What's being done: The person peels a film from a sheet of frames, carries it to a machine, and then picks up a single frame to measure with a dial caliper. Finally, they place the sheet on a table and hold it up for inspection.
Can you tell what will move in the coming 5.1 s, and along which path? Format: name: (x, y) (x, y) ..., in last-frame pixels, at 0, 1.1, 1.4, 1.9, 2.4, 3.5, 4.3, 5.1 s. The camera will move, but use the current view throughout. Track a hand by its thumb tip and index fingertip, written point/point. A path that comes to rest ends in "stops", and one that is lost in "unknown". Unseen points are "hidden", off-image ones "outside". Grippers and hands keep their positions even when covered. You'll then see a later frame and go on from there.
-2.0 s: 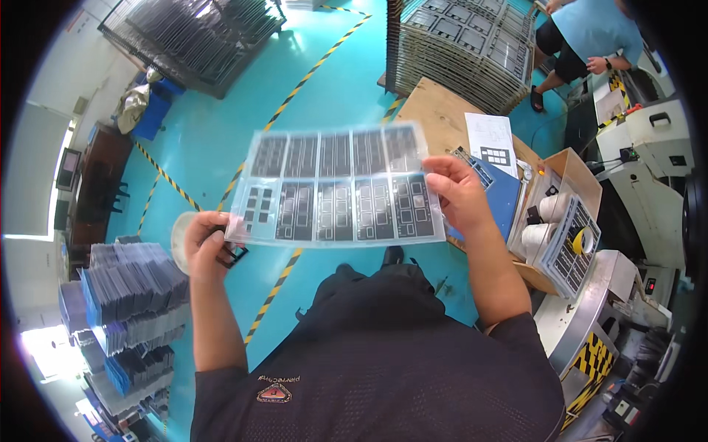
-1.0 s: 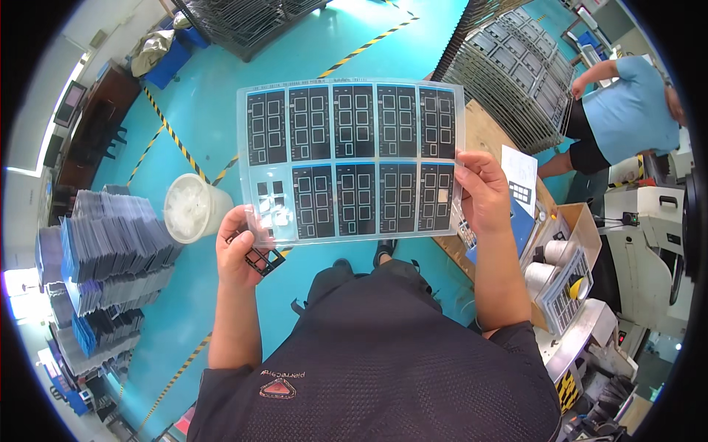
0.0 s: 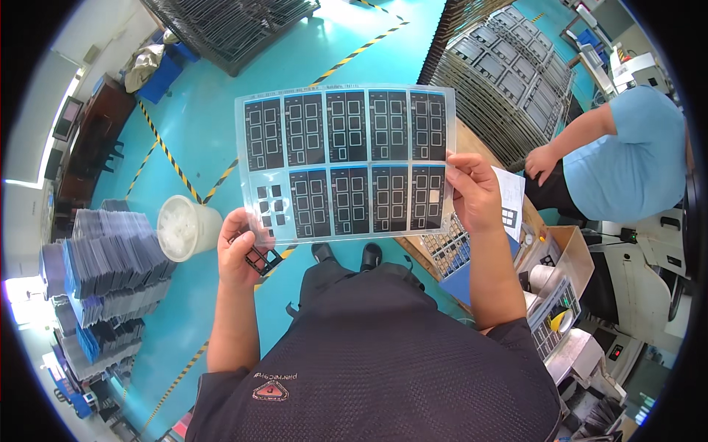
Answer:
clear sheet of black frames: (347, 164) (362, 167) (363, 167) (365, 169) (369, 165) (378, 172) (367, 180) (366, 179)
small black grid frame: (261, 257) (275, 254) (276, 256) (277, 257) (279, 258) stops
left hand: (248, 235)/(249, 210) (262, 230)/(262, 208) (262, 232)/(262, 209) (264, 234)/(264, 209) (268, 236)/(268, 209) (278, 244)/(277, 221) stops
right hand: (451, 170)/(451, 157) (460, 180)/(461, 167) (461, 181)/(461, 168) (462, 179)/(462, 168) (466, 173)/(465, 164) (471, 180)/(472, 176) (465, 189)/(466, 185) (461, 190)/(462, 187)

